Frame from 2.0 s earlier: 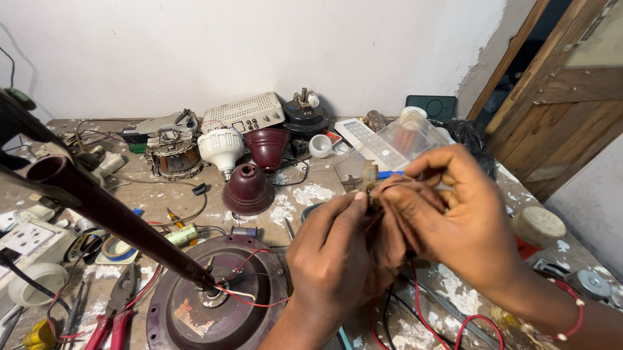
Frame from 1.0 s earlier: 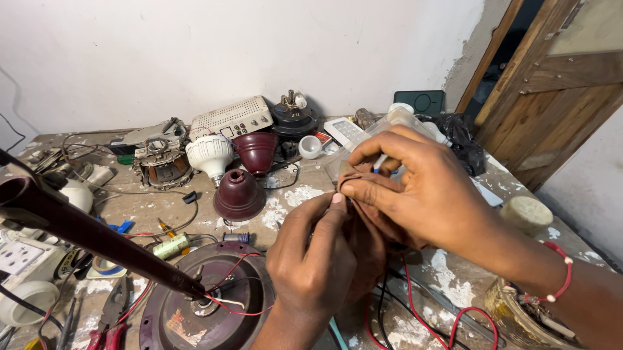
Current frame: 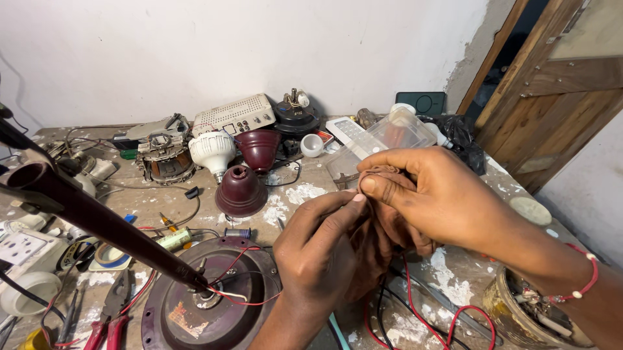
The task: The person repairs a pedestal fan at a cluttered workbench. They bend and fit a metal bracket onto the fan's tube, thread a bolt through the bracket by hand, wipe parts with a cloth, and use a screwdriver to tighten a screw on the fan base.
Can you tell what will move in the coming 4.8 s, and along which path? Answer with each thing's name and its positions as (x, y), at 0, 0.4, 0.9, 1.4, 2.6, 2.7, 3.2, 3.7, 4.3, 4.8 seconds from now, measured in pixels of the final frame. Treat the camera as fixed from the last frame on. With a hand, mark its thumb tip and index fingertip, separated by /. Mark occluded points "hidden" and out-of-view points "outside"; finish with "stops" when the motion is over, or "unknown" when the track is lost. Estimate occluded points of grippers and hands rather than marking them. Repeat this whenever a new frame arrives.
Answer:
small metal bracket: (358, 189) (355, 181) (359, 187) (353, 192) (355, 197) (346, 195) (316, 190) (330, 190) (326, 187) (340, 188)
brown cloth: (382, 233) (381, 233) (399, 225) (395, 232) (391, 232) (385, 228) (368, 242) (382, 247) (384, 238) (380, 248)
left hand: (347, 218)/(358, 197) (328, 216)/(347, 192) (328, 199)/(330, 179) (343, 210)/(330, 166) (342, 208)/(351, 182) (336, 201)/(341, 179) (306, 197)/(305, 176) (317, 190)/(317, 173) (312, 191)/(309, 173) (335, 200)/(329, 180)
right hand: (365, 183)/(361, 180) (373, 198)/(361, 171) (396, 166)/(371, 161) (375, 198)/(366, 178) (366, 185)/(356, 188) (360, 178)/(352, 182) (335, 195)/(330, 201) (346, 195)/(342, 198) (364, 170)/(353, 173) (348, 201)/(344, 208)

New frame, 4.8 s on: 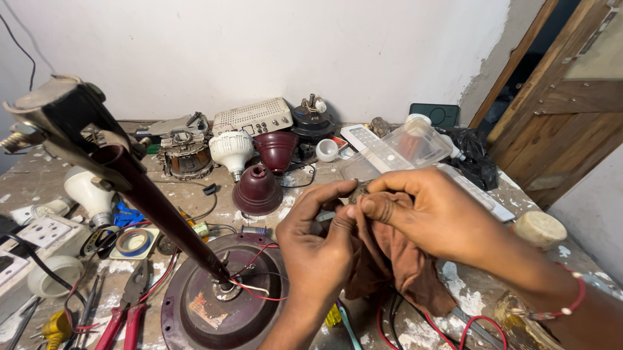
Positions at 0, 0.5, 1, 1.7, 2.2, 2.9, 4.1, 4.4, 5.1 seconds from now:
small metal bracket: (358, 193) (368, 206) (369, 203) (374, 190) (378, 195) (366, 195) (362, 204) stops
brown cloth: (394, 255) (401, 268) (397, 266) (402, 257) (397, 264) (393, 253) (397, 249) (396, 258) (396, 258)
left hand: (352, 205)/(348, 184) (370, 212)/(362, 195) (351, 199)/(349, 184) (349, 207)/(352, 186) (340, 220)/(354, 192) (348, 210)/(352, 188) (354, 211)/(356, 192) (358, 215)/(363, 199) (353, 213)/(357, 195)
right hand: (365, 206)/(359, 213) (381, 226)/(364, 216) (390, 225)/(371, 200) (392, 212)/(386, 149) (377, 214)/(361, 199) (381, 202)/(378, 166) (384, 190)/(369, 172) (370, 207)/(352, 188) (375, 209)/(358, 191)

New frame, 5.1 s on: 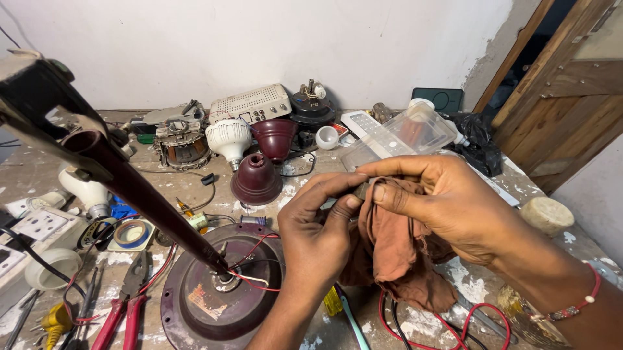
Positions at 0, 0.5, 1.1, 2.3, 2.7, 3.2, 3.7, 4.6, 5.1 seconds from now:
small metal bracket: (363, 191) (368, 195) (365, 184) (366, 179) (365, 178) (350, 174) (348, 177) (354, 179) (326, 184)
brown cloth: (399, 243) (400, 247) (403, 248) (398, 251) (393, 257) (393, 254) (379, 252) (395, 228) (393, 259)
left hand: (355, 198)/(359, 181) (355, 204)/(359, 186) (340, 193)/(344, 175) (343, 186)/(339, 169) (347, 191)/(343, 176) (336, 184)/(327, 175) (333, 181)/(334, 176) (329, 177)/(333, 177) (308, 184)/(307, 176)
right hand: (377, 194)/(360, 176) (381, 211)/(359, 188) (406, 182)/(378, 180) (410, 175)/(390, 195) (379, 189)/(383, 192) (406, 193)/(401, 186) (360, 199)/(369, 172) (396, 165)/(396, 149) (351, 188)/(343, 171)

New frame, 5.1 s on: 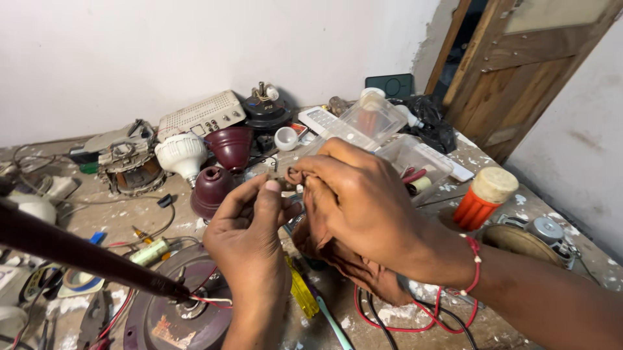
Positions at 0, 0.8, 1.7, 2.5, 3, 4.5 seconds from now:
small metal bracket: (287, 183) (297, 175) (295, 230) (293, 253) (296, 245) (301, 232)
brown cloth: (341, 248) (354, 240) (303, 265) stops
maroon fan motor with tube: (190, 301) (190, 301) (190, 301) (190, 301) (211, 290) (214, 280)
left hand: (269, 186)/(267, 178) (261, 183)/(261, 172) (278, 261)/(264, 235) (192, 274)/(185, 255) (230, 270)/(222, 254) (223, 242)/(205, 228)
right hand: (310, 183)/(300, 168) (340, 173)/(343, 130) (322, 229)/(309, 210) (310, 255)/(307, 231) (309, 248)/(304, 222) (310, 234)/(307, 213)

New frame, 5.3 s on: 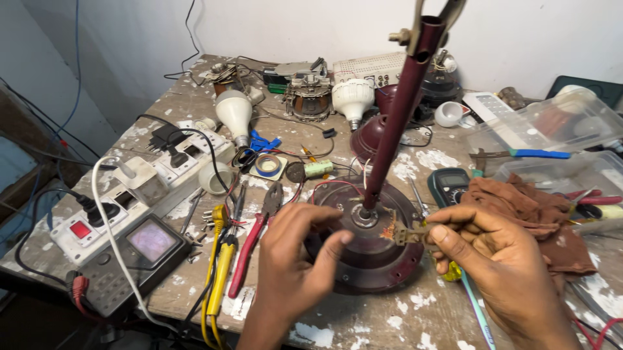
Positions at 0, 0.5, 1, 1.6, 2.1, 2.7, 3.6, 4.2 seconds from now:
small metal bracket: (414, 234) (390, 254) (391, 255) (430, 237) (415, 229) (446, 236) (401, 226) (363, 214)
brown cloth: (526, 216) (526, 216) (526, 216) outside (612, 52) (448, 158) stops
small yellow tester screwdriver: hidden hidden hidden (511, 204) (511, 204) (504, 213) (604, 143) (446, 203)
left hand: (349, 232)/(335, 215) (383, 274)/(372, 240) (380, 272)/(368, 242) (417, 256)/(406, 228) (407, 247)/(397, 221) (442, 255)/(427, 227) (394, 244)/(379, 218) (349, 231)/(342, 208)
right hand: (439, 233)/(432, 219) (415, 263)/(404, 244) (489, 255)/(485, 227) (613, 195)/(615, 174) outside (513, 208)/(516, 203) (581, 143)/(601, 131) (439, 182)/(439, 182)

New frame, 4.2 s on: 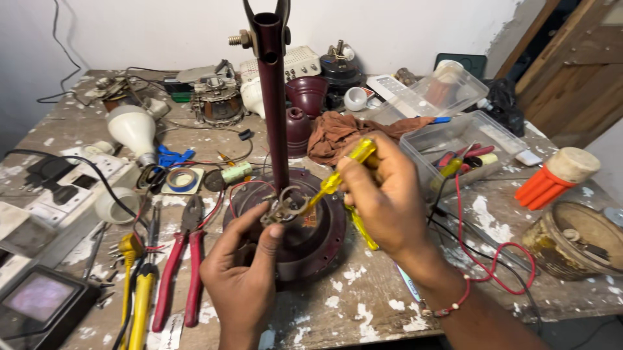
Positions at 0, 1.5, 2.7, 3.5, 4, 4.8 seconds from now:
small metal bracket: (286, 207) (306, 219) (302, 218) (302, 220) (294, 214) (293, 206)
small yellow tester screwdriver: (337, 178) (343, 216) (336, 220) (337, 222) (328, 217) (326, 243)
left hand: (275, 228)/(264, 206) (296, 232)/(277, 215) (287, 229)/(272, 219) (297, 237)/(280, 210) (286, 225)/(273, 207) (277, 215)/(270, 192)
right hand: (343, 161)/(344, 161) (326, 222)/(324, 209) (322, 223)/(322, 209) (322, 226)/(323, 211) (313, 221)/(318, 199) (332, 255)/(348, 235)

